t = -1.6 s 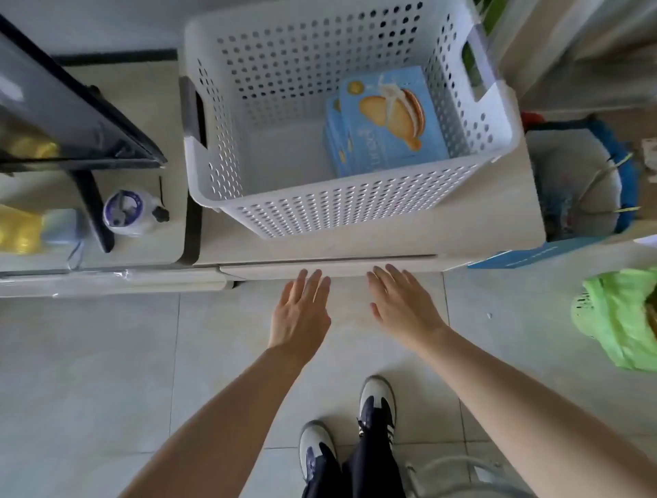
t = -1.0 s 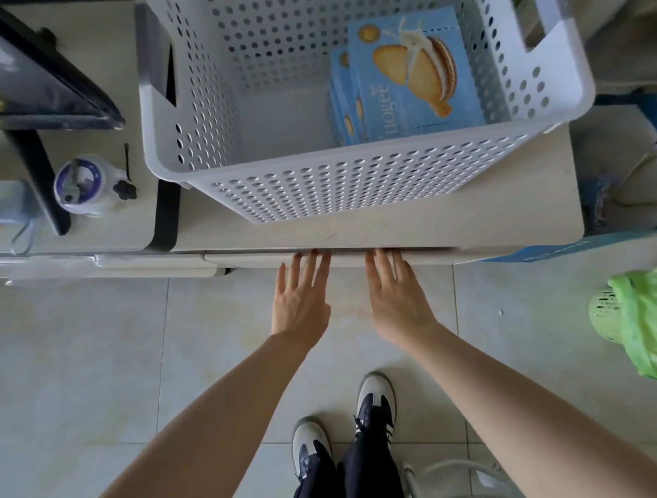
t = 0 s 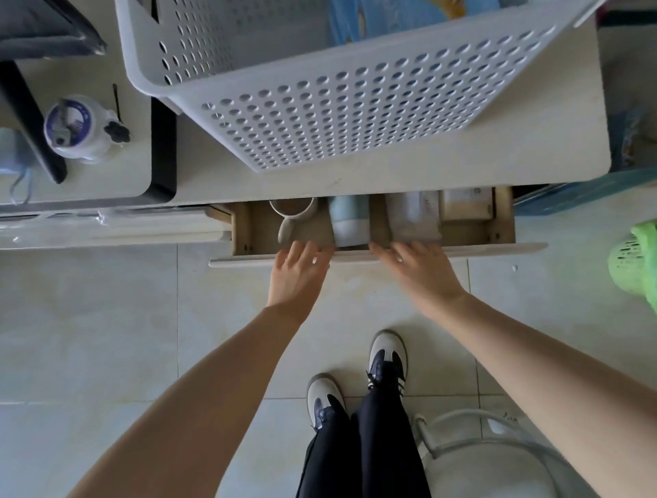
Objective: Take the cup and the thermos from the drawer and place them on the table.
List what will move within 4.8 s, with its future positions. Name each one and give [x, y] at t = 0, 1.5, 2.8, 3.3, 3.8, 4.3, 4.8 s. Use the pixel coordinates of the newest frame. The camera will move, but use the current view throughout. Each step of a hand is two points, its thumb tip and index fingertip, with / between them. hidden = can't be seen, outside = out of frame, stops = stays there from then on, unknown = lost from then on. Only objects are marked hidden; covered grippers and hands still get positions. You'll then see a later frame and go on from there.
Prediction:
wooden drawer: [376, 232] [372, 269] stops
cream mug with ring handle: [294, 211] [294, 211] [283, 258] [114, 256] hidden hidden hidden
white and pale blue thermos: [349, 219] [349, 219] [356, 262] [333, 291] hidden hidden hidden
left hand: [314, 270]/[322, 255] [292, 289]/[280, 287] [279, 290]/[281, 316] [75, 346]/[100, 439] unknown
right hand: [410, 269]/[381, 246] [369, 306]/[385, 269] [333, 280]/[371, 241] [268, 411]/[358, 238] unknown

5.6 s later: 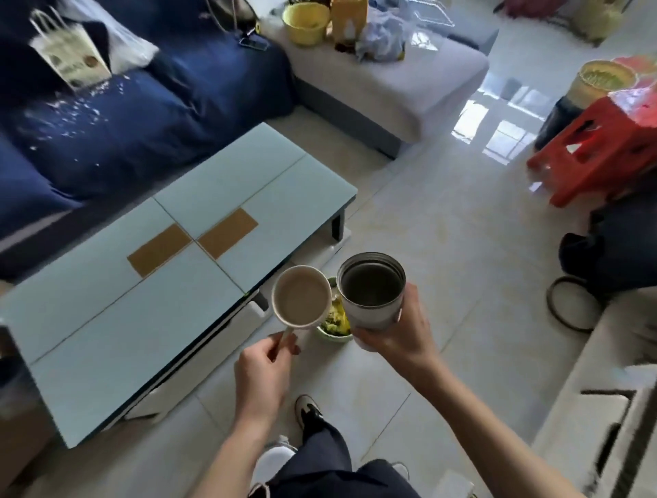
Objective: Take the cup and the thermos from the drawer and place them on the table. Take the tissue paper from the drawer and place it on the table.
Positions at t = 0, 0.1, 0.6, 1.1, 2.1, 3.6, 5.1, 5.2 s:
cream mug with ring handle: [302, 298] [266, 287] [135, 267] [62, 235] [10, 282] [76, 295] stops
white and pale blue thermos: [372, 295] [331, 276] [183, 227] [105, 190] [47, 237] [107, 256] stops
left hand: [292, 333]/[299, 352] [257, 322]/[264, 339] [137, 294]/[148, 305] [70, 256]/[83, 262] [19, 296]/[32, 300] [84, 306]/[96, 307] [52, 267]/[55, 259] [59, 261]/[66, 253]
right hand: [349, 329]/[381, 282] [313, 316]/[341, 266] [182, 266]/[182, 216] [110, 222]/[113, 182] [51, 261]/[52, 229] [112, 276]/[108, 249] [108, 250]/[121, 240] [120, 252]/[134, 242]

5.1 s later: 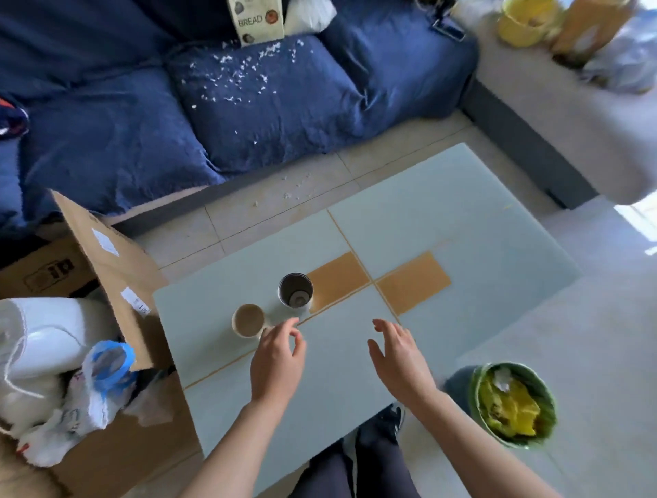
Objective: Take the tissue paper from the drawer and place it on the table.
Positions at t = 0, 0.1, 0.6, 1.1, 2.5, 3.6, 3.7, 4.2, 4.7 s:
left hand: [296, 338]/[297, 323] [314, 339]/[319, 326] [507, 408]/[514, 391] outside outside outside outside outside outside
right hand: [371, 337]/[375, 317] [397, 353]/[402, 333] outside/[583, 478] outside outside outside outside outside outside

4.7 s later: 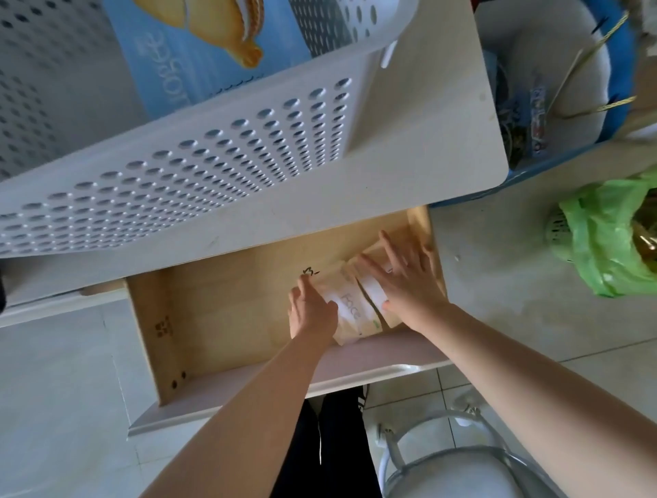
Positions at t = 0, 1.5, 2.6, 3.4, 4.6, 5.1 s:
crumpled beige tissue pack: [347, 304] [296, 334] hidden hidden hidden hidden
rectangular beige Face tissue pack: [385, 282] [401, 315] hidden hidden hidden hidden
left hand: [325, 306]/[309, 277] [269, 337]/[264, 329] unknown
right hand: [386, 297]/[361, 249] [375, 340]/[419, 288] unknown

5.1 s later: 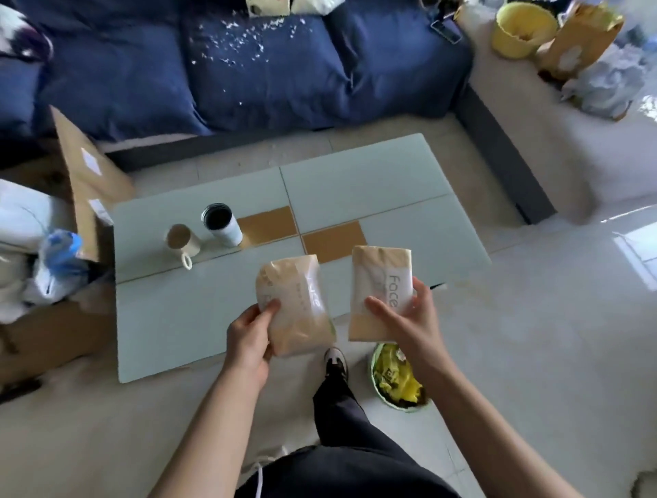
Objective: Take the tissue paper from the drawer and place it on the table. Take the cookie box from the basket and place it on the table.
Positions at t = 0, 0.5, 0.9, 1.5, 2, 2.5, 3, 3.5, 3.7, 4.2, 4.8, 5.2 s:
crumpled beige tissue pack: [296, 305] [265, 219] [266, 202] [281, 211] [278, 214] [280, 216] [278, 215] [278, 215] [278, 215] [278, 215] hidden hidden
rectangular beige Face tissue pack: [381, 293] [328, 195] [314, 184] [312, 198] [313, 204] [314, 205] [315, 205] [315, 205] [315, 205] [315, 205] hidden hidden
left hand: [280, 302]/[282, 304] [251, 223]/[253, 227] [256, 205]/[256, 207] [273, 215]/[273, 216] [269, 214]/[269, 220] [271, 216]/[267, 221] [265, 211]/[260, 211] [287, 206]/[288, 201] [308, 216]/[311, 210] [376, 314]/[393, 306] outside outside
right hand: [368, 304]/[396, 281] [320, 206]/[342, 189] [307, 191]/[328, 181] [306, 204]/[323, 194] [308, 210]/[324, 199] [309, 210]/[325, 205] [319, 196]/[329, 188] [328, 213]/[338, 203] [349, 234]/[362, 225] [407, 384]/[427, 372] outside outside

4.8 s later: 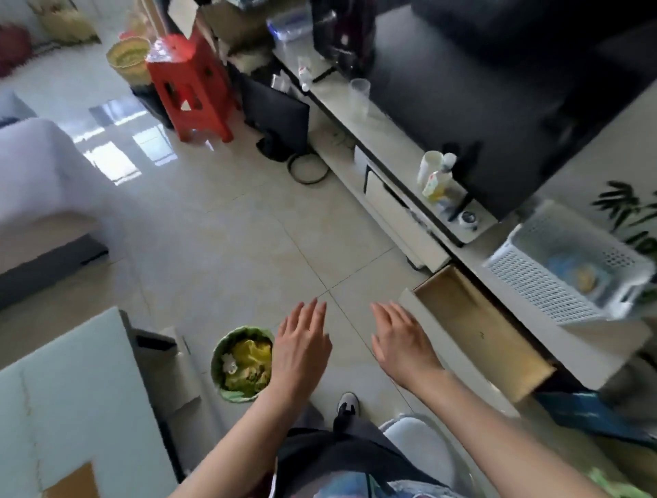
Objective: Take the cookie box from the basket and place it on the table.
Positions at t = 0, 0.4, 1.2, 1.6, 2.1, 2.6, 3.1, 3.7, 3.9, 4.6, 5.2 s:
wooden drawer: [480, 339] [480, 339] [480, 339] [480, 339] [480, 339] [476, 334] [485, 327] [496, 320] [502, 315] [521, 307] [521, 307]
left hand: [324, 351]/[320, 313] [423, 313]/[434, 280] [492, 280]/[487, 274] [456, 293]/[454, 296] [439, 314]/[433, 317] [432, 315]/[426, 318] [447, 305]/[442, 306] [463, 297]/[463, 297] [472, 293]/[474, 291] [485, 285]/[485, 284] [544, 277]/[545, 276]
right hand: [371, 331]/[374, 298] [474, 331]/[488, 305] [529, 327]/[546, 325] [512, 355]/[505, 361] [496, 378]/[493, 384] [493, 388]/[488, 393] [507, 377]/[501, 377] [521, 365]/[516, 361] [528, 357]/[523, 352] [541, 345]/[536, 347] [609, 327]/[611, 322]

